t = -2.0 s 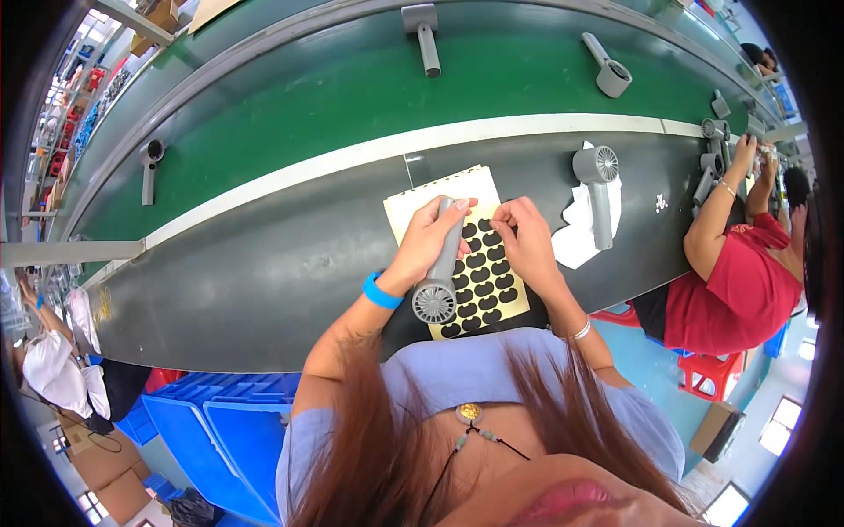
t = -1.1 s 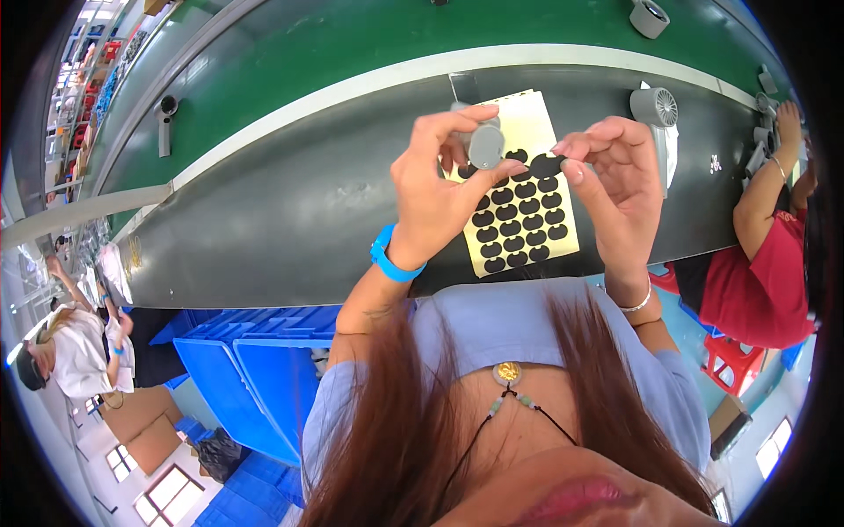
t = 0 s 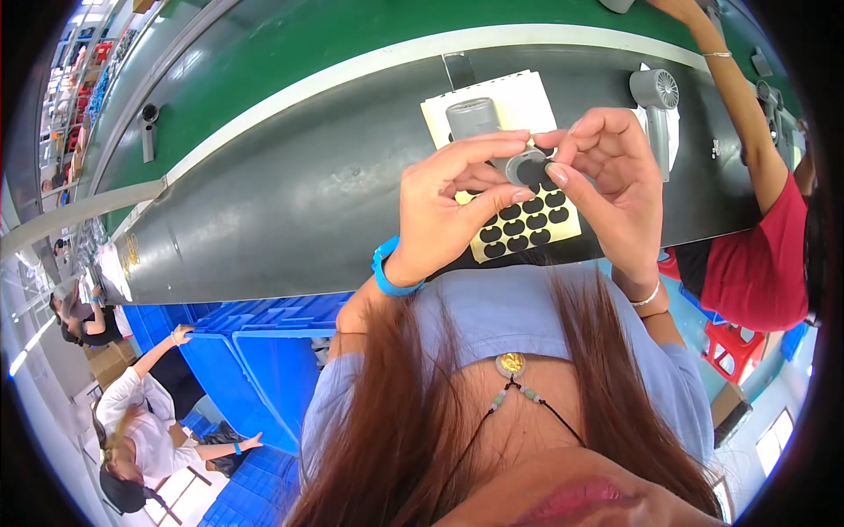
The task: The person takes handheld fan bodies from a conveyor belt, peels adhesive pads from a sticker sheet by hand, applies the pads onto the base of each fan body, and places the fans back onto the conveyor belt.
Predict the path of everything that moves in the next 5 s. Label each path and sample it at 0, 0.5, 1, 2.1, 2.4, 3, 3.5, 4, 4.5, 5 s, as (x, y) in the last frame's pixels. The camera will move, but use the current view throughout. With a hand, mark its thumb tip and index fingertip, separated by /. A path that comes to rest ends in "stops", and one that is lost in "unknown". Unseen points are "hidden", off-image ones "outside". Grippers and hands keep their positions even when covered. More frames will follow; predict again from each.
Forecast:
gray handheld fan body: (491, 134) (483, 142) (497, 142) (524, 131) (521, 131) (361, 149) outside outside stops
black adhesive pad: hidden hidden hidden hidden hidden hidden (483, 132) (483, 132) (483, 132) (506, 125)
left hand: (513, 191)/(514, 144) (514, 191)/(519, 144) (516, 188)/(522, 148) (526, 190)/(531, 153) (527, 192)/(532, 157) (470, 167)/(475, 157) (463, 363)/(487, 350) (470, 371)/(491, 348) (456, 365)/(478, 347) (455, 353)/(489, 344)
right hand: (555, 171)/(571, 131) (553, 171)/(572, 136) (552, 171)/(575, 136) (566, 171)/(584, 128) (568, 171)/(579, 125) (485, 167)/(454, 129) outside (500, 138)/(498, 121) (496, 135)/(498, 125) (508, 122)/(513, 118)

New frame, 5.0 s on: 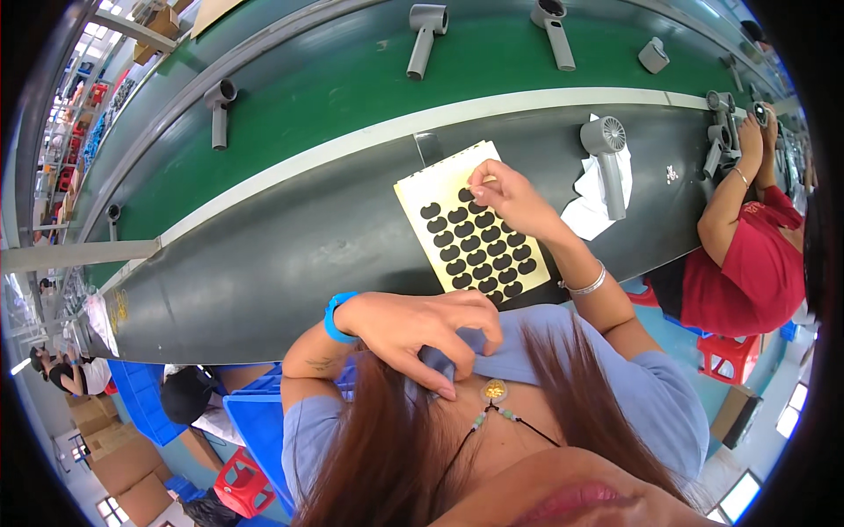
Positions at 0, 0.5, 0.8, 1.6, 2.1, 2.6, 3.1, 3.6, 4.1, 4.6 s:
gray handheld fan body: (555, 32) (540, 30) (534, 24) (452, 194) (450, 194) (460, 188) (464, 184) (466, 185) (470, 186) (458, 192)
black adhesive pad: (468, 195) hidden hidden hidden (483, 217) (490, 216) (492, 214) (495, 216) (503, 219) (492, 226)
left hand: (440, 396)/(471, 386) (444, 399)/(464, 388) (430, 390)/(441, 373) (471, 209)/(457, 164) (476, 231)/(478, 189) (486, 242)/(489, 196) (482, 234)/(488, 197) (485, 237)/(489, 201) stops
right hand: (472, 191)/(476, 187) (534, 60)/(556, 41) (545, 43)/(574, 27) (519, 190)/(517, 170) (510, 216)/(527, 173) (514, 215)/(527, 176) (514, 217)/(526, 174) (514, 218)/(525, 175) (527, 220)/(527, 170) (526, 209)/(526, 156)

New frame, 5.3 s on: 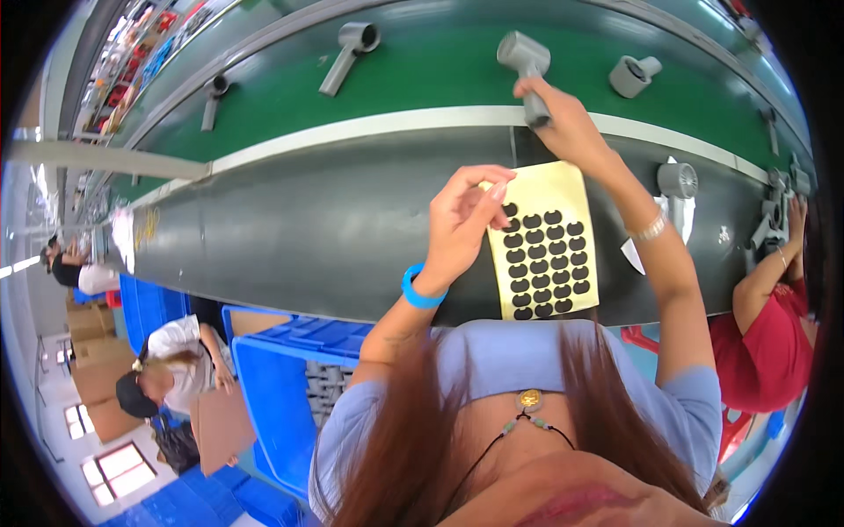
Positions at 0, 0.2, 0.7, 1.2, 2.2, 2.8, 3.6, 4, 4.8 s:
gray handheld fan body: (527, 72) (542, 26) (483, 44) stops
gray handheld fan body: (633, 75) (633, 75) (614, 69) (497, 175) (430, 230) (484, 197) (498, 203) stops
black adhesive pad: hidden hidden hidden hidden (508, 210) (557, 204) (530, 230) stops
left hand: (502, 192)/(505, 187) (501, 203)/(506, 199) (513, 214)/(517, 210) (499, 160)/(492, 129) (473, 236)/(483, 207) (518, 228)/(517, 177) (532, 282)/(525, 208) stops
right hand: (540, 120)/(521, 92) (556, 80)/(531, 50) (601, 77)/(612, 51) (541, 234)/(512, 223) (516, 208)/(518, 200) (571, 202)/(575, 194) (550, 229)/(568, 195) stops

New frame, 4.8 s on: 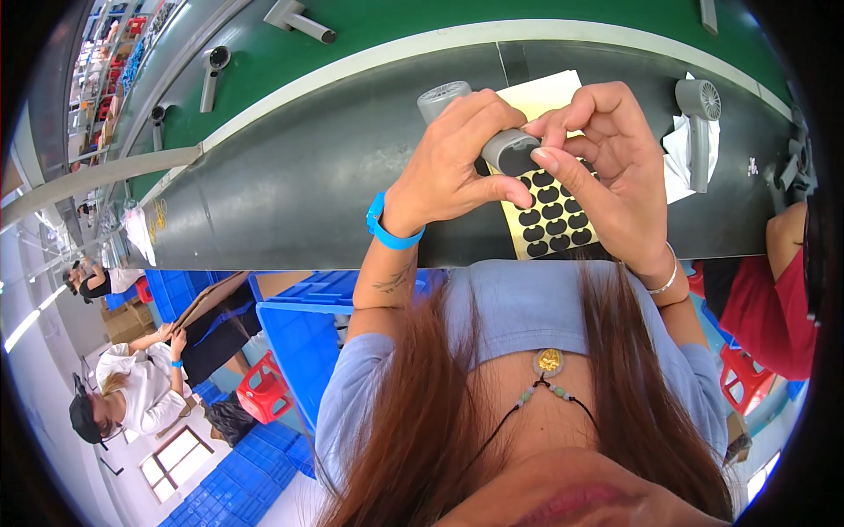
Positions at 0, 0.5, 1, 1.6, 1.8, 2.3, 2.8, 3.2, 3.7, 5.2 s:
gray handheld fan body: (479, 129) (478, 128) (478, 130) (480, 132) (482, 130) (482, 129) (480, 127) (473, 123) (496, 105) outside
gray handheld fan body: (708, 13) (708, 13) (708, 13) (708, 13) (708, 13) (708, 13) (708, 13) (708, 13) (708, 13) outside
left hand: (535, 217)/(518, 131) (537, 210)/(516, 131) (532, 221)/(518, 131) (536, 216)/(520, 132) (538, 214)/(521, 132) (543, 202)/(523, 135) (544, 185)/(523, 135) (529, 171)/(511, 129) (552, 208)/(548, 182) (512, 106)/(518, 97)
right hand: (542, 157)/(565, 117) (541, 156)/(564, 114) (556, 158)/(584, 113) (544, 158)/(576, 117) (545, 156)/(576, 116) (547, 157)/(577, 117) (550, 155)/(578, 111) (555, 121)/(576, 72) (534, 79)/(504, 53) outside

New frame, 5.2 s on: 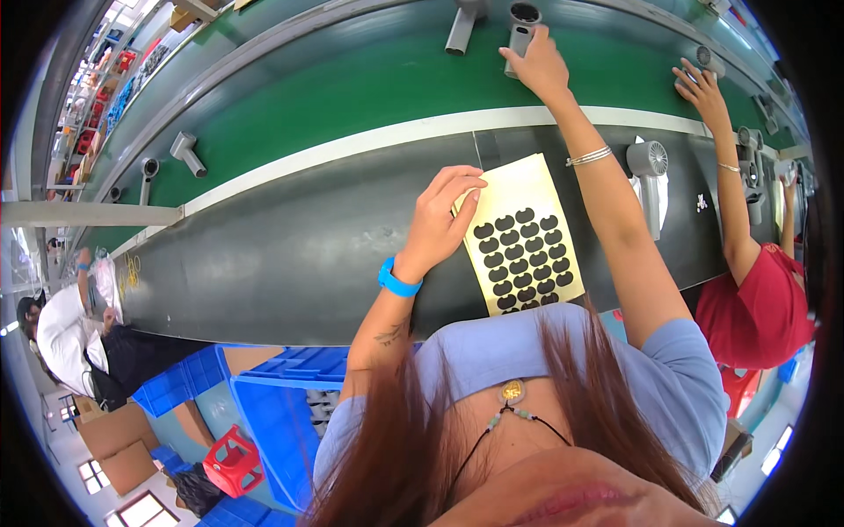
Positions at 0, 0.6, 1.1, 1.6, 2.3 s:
gray handheld fan body: (520, 37) (512, 164) (521, 203) (502, 236) (511, 180)
black adhesive pad: hidden hidden hidden (546, 212) (571, 204)
left hand: (477, 193)/(482, 184) (526, 201)/(520, 138) (472, 187)/(453, 148) (489, 192)/(496, 187) (517, 196)/(491, 154)
right hand: (507, 49)/(536, 31) (527, 140)/(501, 138) (543, 206)/(545, 197) (541, 209)/(543, 204) (583, 199)/(591, 180)

